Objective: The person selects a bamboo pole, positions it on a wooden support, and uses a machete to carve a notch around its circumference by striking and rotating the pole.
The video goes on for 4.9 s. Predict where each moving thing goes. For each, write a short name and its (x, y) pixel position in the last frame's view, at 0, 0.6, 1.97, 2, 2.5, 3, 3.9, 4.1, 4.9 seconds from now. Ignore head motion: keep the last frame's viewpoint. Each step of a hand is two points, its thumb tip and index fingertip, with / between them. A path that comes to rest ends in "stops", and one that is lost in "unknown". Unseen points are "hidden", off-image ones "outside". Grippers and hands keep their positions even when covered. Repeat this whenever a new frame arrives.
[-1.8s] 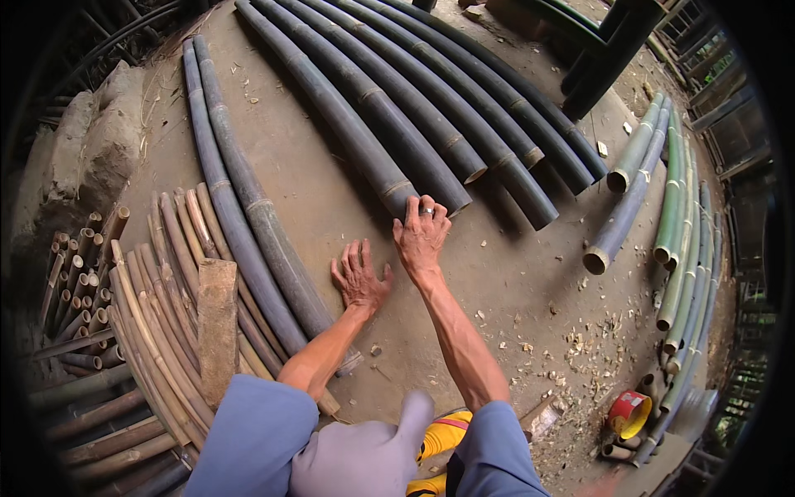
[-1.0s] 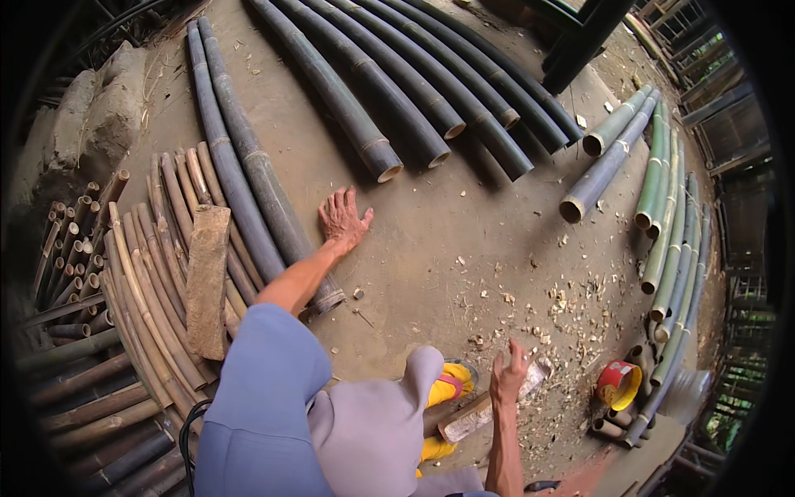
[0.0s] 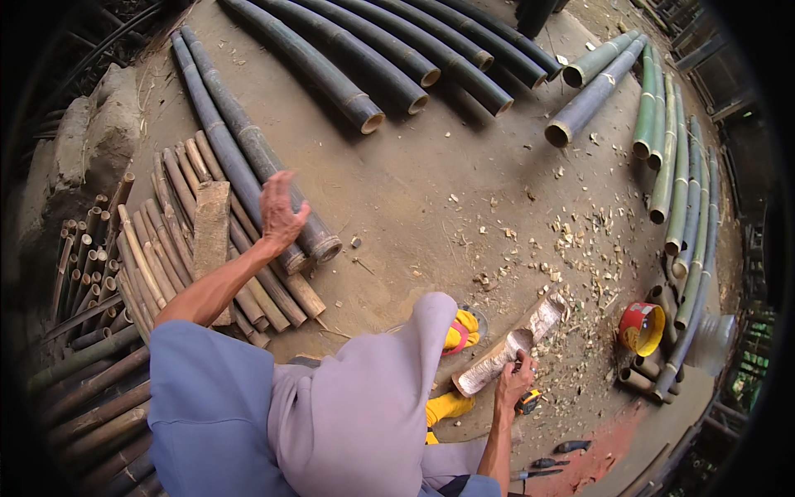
dark grey bamboo pole with a pale node near its end: (363, 27) (363, 27) (363, 27) (363, 27) (360, 25) (339, 35) (459, 192) (435, 180) (414, 171)
dark blue-grey bamboo pole: (348, 46) (348, 46) (289, 68) stops
worn wooden support block: (509, 348) (513, 348) (513, 344) (513, 343) (515, 342) (513, 342) (521, 320) (504, 332) (504, 332)
left hand: (304, 201)/(293, 172) (355, 211)/(351, 200) (357, 157)/(360, 153) (356, 159)/(360, 155) (408, 84)/(426, 65) (389, 100)/(407, 88) (487, 317)/(521, 297) (458, 269)/(486, 258) (419, 237)/(456, 221)
right hand: (512, 366)/(519, 352) (518, 364)/(522, 353) (511, 363)/(516, 354) (511, 363)/(515, 354) (510, 366)/(515, 357) (510, 366)/(514, 357) (452, 331)/(492, 336) (477, 378)/(491, 368) (505, 471)/(519, 477)

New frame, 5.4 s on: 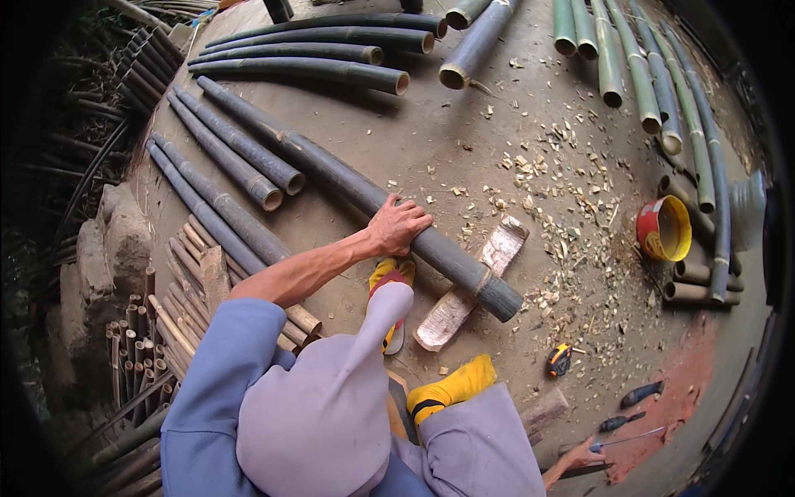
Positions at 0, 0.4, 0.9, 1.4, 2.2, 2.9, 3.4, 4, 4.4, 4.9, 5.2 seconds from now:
dark grey bamboo pole with a pale node near its end: (348, 183) (345, 197) (352, 200) (349, 199) (352, 200) (351, 202) (346, 201) stops
machete with a grey collar and wooden handle: (625, 440) (546, 321) (498, 274) (489, 276) (491, 270) (485, 277) (473, 245) (485, 271) (484, 255) (478, 258) (490, 239)
left hand: (403, 245)/(425, 223) (386, 251)/(407, 230) (388, 261)/(416, 238) (389, 259)/(409, 241) (390, 256)/(410, 239) (391, 256)/(409, 240) (374, 247)/(391, 224) (371, 242)/(396, 221) (372, 240)/(395, 222) (376, 233)/(395, 215) (379, 259)/(403, 240)
right hand: (596, 430)/(608, 440) (521, 383)/(537, 373) (497, 354)/(514, 339) (492, 350)/(508, 339) (490, 345)/(507, 332) (494, 342)/(512, 328) (491, 340)/(512, 324) (496, 340)/(512, 327) (489, 342)/(507, 329) (489, 337)/(511, 328) (486, 333)/(508, 323)

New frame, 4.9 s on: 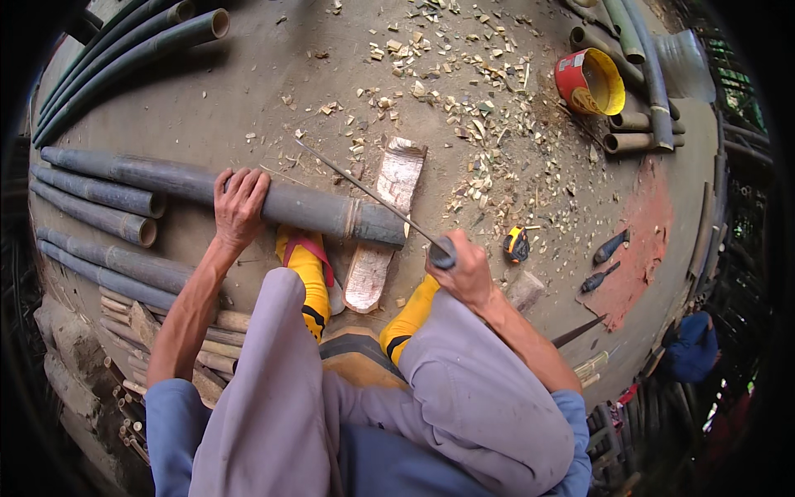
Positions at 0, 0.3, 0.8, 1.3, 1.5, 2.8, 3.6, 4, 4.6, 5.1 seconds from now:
machete with a grey collar and wooden handle: (376, 199) (381, 173) (389, 200) (382, 178) (389, 199) (386, 174) (376, 197) (388, 203) (395, 204) (384, 169)
left hand: (258, 201)/(265, 173) (275, 226)/(290, 192) (280, 220)/(296, 184) (282, 211)/(292, 185) (288, 212)/(297, 183) (287, 206)/(297, 181) (293, 222)/(307, 186) (291, 216)/(306, 184) (299, 213)/(312, 183) (300, 203)/(308, 183)

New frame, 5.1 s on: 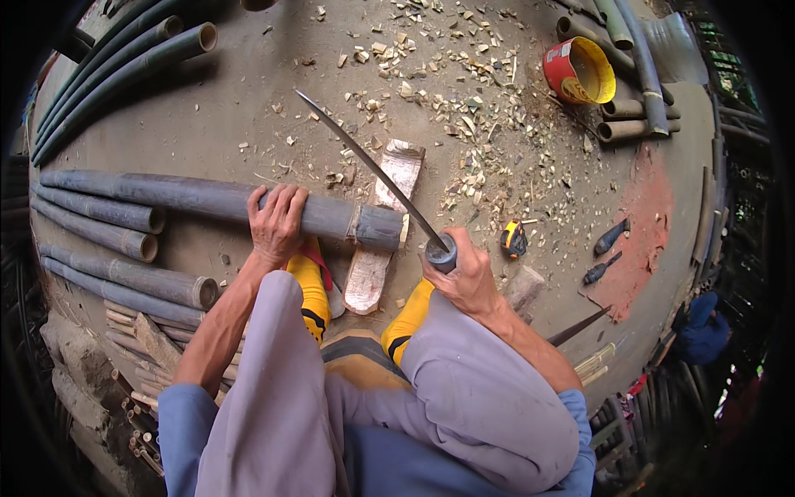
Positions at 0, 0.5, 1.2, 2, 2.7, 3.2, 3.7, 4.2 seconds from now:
dark grey bamboo pole with a pale node near its end: (211, 199) (214, 198) (216, 200) (215, 201) (216, 202) (211, 202) (218, 204) (228, 223)
machete with a grey collar and wooden handle: (376, 171) (386, 201) (374, 200) (400, 199) (401, 200) (398, 187) (408, 186) (411, 189)
left hand: (296, 210)/(303, 190) (296, 213)/(302, 188) (296, 229)/(310, 195) (301, 224)/(310, 190) (298, 226)/(310, 195) (304, 240)/(301, 198) (203, 188)/(215, 187) (145, 215)/(179, 193)
right hand: (425, 258)/(446, 239) (431, 255)/(444, 234) (428, 258)/(446, 242) (443, 252)/(454, 238) (439, 260)/(451, 244) (439, 253)/(449, 228) (440, 242)/(454, 187) (530, 307)/(535, 261)

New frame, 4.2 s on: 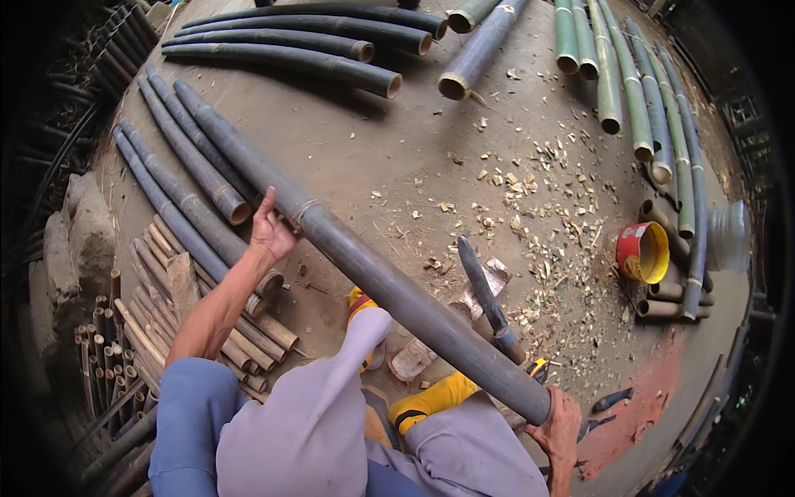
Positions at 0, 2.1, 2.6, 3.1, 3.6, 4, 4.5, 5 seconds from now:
dark grey bamboo pole with a pale node near its end: (342, 245) (485, 304) (452, 303) (382, 248) (343, 220) (360, 238) (446, 309) (511, 329)
machete with a grey collar and wooden handle: (484, 296) (484, 296) (484, 296) (484, 296) (490, 289) (587, 372) (593, 377) (605, 405)
left hand: (267, 186)/(299, 190) (365, 232)/(408, 211) (457, 336)/(509, 292) (327, 237)/(361, 220) (343, 258)/(378, 231) (366, 280)/(401, 260) (363, 282)/(410, 244) (447, 309)/(485, 286)
right hand: (528, 426)/(549, 390) (623, 462)/(631, 426) (463, 348)/(474, 318) (491, 361)/(520, 344) (487, 356)/(505, 335) (513, 390)/(533, 390) (513, 394)/(526, 397) (522, 402)/(540, 401)

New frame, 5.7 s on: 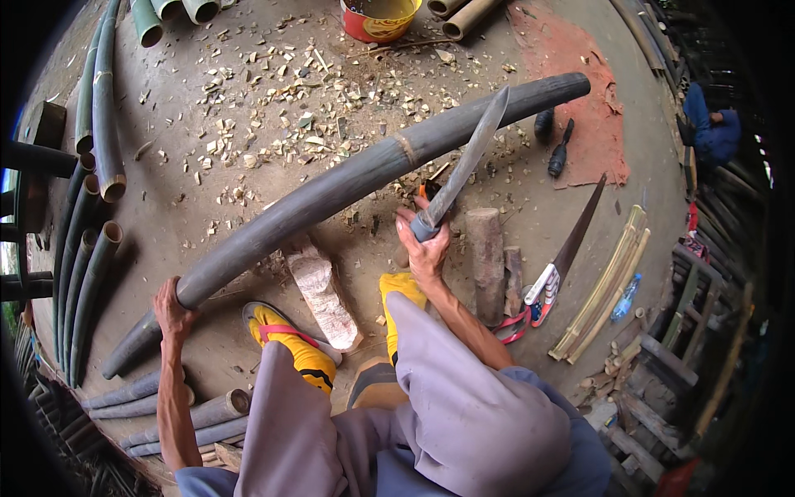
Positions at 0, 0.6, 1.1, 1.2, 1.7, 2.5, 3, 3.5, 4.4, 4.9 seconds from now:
dark grey bamboo pole with a pale node near its end: (325, 195) (367, 224) (373, 208) (402, 188) (433, 161) (456, 152) (464, 153) (439, 142) (426, 139) (425, 140)
worn wooden support block: (317, 281) (317, 281) (317, 281) (317, 281) (317, 281) (317, 281) (324, 269) (296, 278) stops
machete with a grey collar and wooden handle: (462, 171) (503, 180) (542, 134) (539, 146) (411, 189) (417, 196) (424, 197) (342, 225) (309, 241) (345, 213)
left hand: (193, 310)/(180, 279) (374, 253)/(358, 207) (285, 336)/(270, 297) (320, 311)/(298, 266) (307, 339)/(277, 291) (330, 329)/(317, 300) (302, 227)/(286, 194) (320, 308)/(297, 270) (312, 295)/(282, 264) (316, 297)/(281, 265)
right hand: (400, 223)/(423, 202) (444, 188)/(457, 175) (492, 144)/(502, 142) (486, 169)/(502, 164) (418, 252)/(441, 235) (408, 262)/(425, 247) (398, 261)/(420, 239) (377, 276)/(390, 262) (363, 263)/(367, 267) (373, 247)/(373, 253)

